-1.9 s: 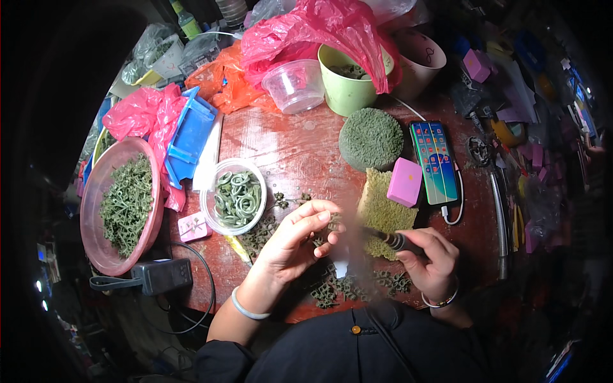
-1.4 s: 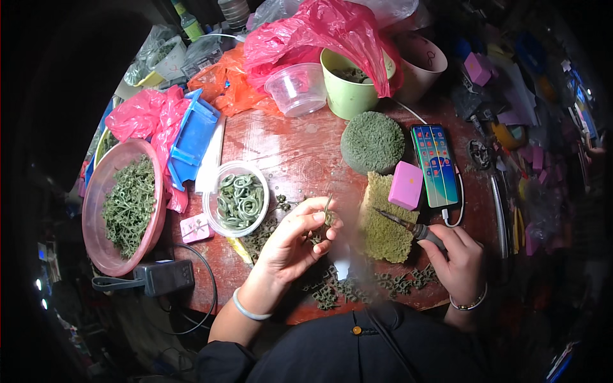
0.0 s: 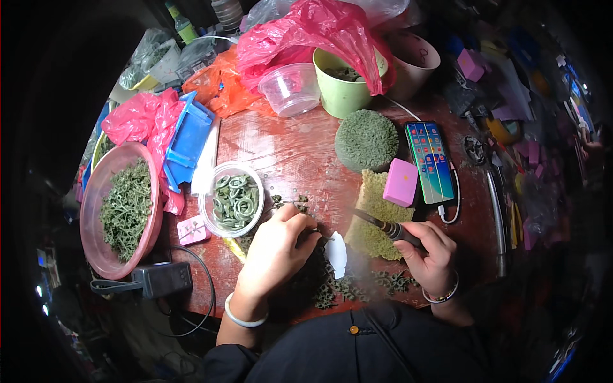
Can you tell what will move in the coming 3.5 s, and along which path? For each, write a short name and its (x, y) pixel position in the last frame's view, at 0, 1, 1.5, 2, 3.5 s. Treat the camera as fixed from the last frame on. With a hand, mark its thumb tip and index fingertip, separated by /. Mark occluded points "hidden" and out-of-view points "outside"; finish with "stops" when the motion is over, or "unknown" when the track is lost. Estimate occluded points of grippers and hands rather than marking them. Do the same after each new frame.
soldering iron with dark handle: (392, 230) (410, 220) (412, 230) (416, 228) (394, 234)
left hand: (314, 237)/(310, 226) (328, 244)/(330, 230) (330, 241)/(326, 232) (324, 250)/(321, 233) (318, 215)/(332, 214)
right hand: (393, 241)/(404, 223) (411, 232)/(423, 216) (416, 242)/(426, 225) (419, 239)/(430, 225) (394, 246)/(407, 229)

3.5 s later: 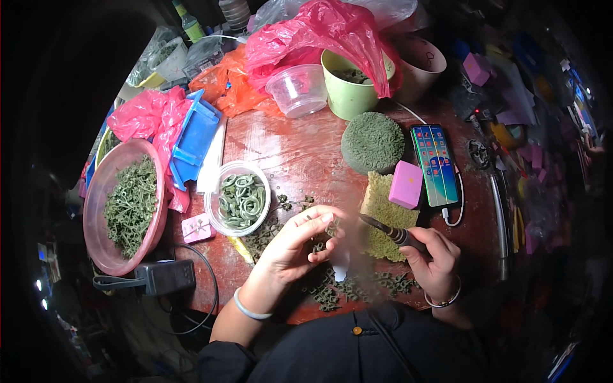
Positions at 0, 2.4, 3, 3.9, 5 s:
soldering iron with dark handle: (397, 236) (391, 240) (408, 235) (397, 240) (416, 232)
right hand: (397, 247)/(410, 230) (391, 252)/(402, 233) (410, 245)/(422, 229) (396, 251)/(407, 232) (420, 243)/(431, 229)

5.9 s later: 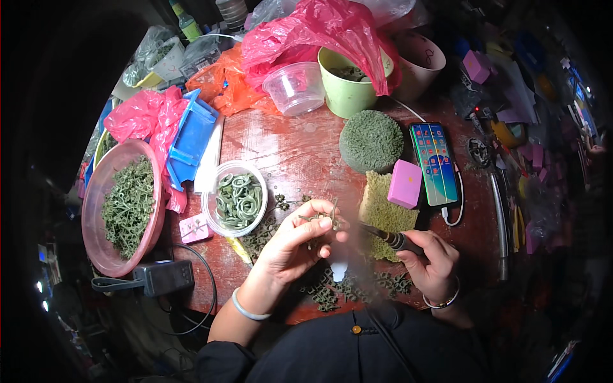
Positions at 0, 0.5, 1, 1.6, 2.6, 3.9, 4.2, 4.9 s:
soldering iron with dark handle: (396, 240) (394, 242) (390, 244) (403, 236) (412, 229) (391, 243) (390, 243) (411, 225)
green wax ring cluster on a stem: (326, 221) (324, 223) (325, 223) (323, 222) (317, 227) (325, 233) (325, 233) (315, 228)
left hand: (323, 221)/(329, 211) (326, 228)/(331, 210) (326, 227)/(334, 208) (325, 229)/(332, 207) (338, 240)/(333, 205) (342, 239)/(337, 202) (342, 238)/(337, 201) (342, 240)/(332, 196)
right hand: (394, 252)/(406, 232) (393, 253)/(404, 234) (390, 255)/(401, 235) (401, 248)/(414, 229) (416, 241)/(428, 228) (392, 254)/(401, 234) (393, 253)/(401, 235) (415, 236)/(424, 222)

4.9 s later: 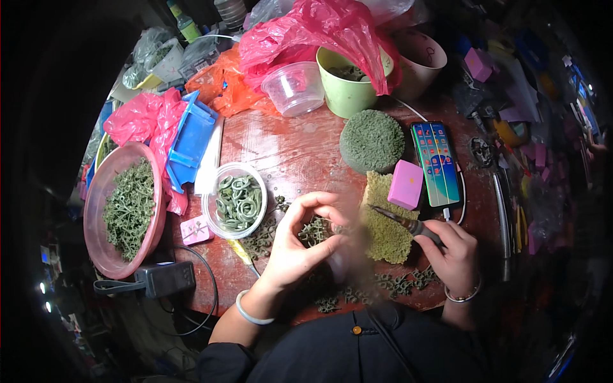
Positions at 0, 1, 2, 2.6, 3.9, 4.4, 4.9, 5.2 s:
soldering iron with dark handle: (414, 227) (409, 230) (417, 222) (455, 181) (463, 183) (466, 170) (454, 150) (465, 149)
left hand: (344, 242)/(334, 199) (116, 184)/(98, 180) (321, 218)/(326, 201) (326, 220)/(325, 206) (323, 222)/(326, 203) (322, 220)/(326, 206) (326, 223)/(332, 209) (328, 224)/(334, 209)
right hand: (418, 239)/(427, 224) (414, 241)/(425, 228) (416, 234)/(431, 223) (459, 194)/(460, 186) (459, 193)/(457, 187) (459, 179)/(459, 177) (448, 159)/(449, 150) (455, 159)/(454, 156)

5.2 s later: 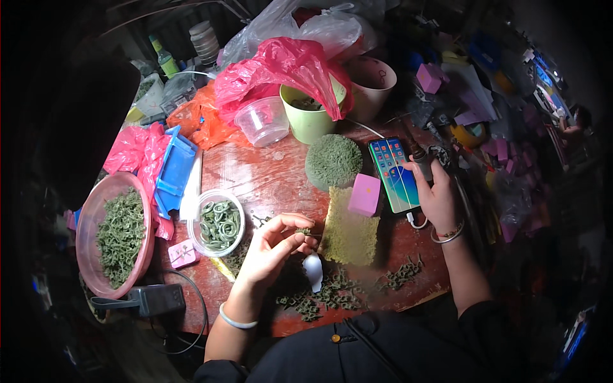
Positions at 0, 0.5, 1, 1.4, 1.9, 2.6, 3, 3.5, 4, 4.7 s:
soldering iron with dark handle: (419, 156) (425, 209) (391, 246) (428, 204) (423, 204) (418, 173) (407, 177) stops
left hand: (299, 238)/(303, 224) (296, 235)/(303, 222) (285, 230)/(297, 220) stops
right hand: (410, 167)/(409, 164) (415, 218)/(420, 209) (392, 255)/(405, 246) (424, 215)/(422, 207) (419, 213)/(418, 204) (416, 185)/(415, 178) (406, 189)/(405, 183) (406, 189)/(404, 185) (412, 186)/(416, 175) (411, 185)/(415, 174)

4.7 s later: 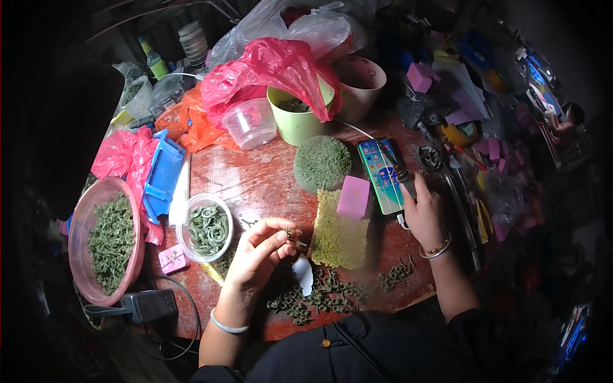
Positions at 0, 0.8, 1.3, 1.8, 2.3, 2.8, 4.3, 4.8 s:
soldering iron with dark handle: (402, 175) (402, 164) (390, 142) (398, 161) (363, 252) (357, 233) (343, 252) (346, 240)
right hand: (402, 186)/(406, 175) (400, 175)/(401, 167) (386, 151)/(386, 148) (388, 174)/(393, 167) (363, 261)/(371, 245) (359, 244)/(366, 226) (350, 259)/(358, 240) (349, 251)/(358, 231)

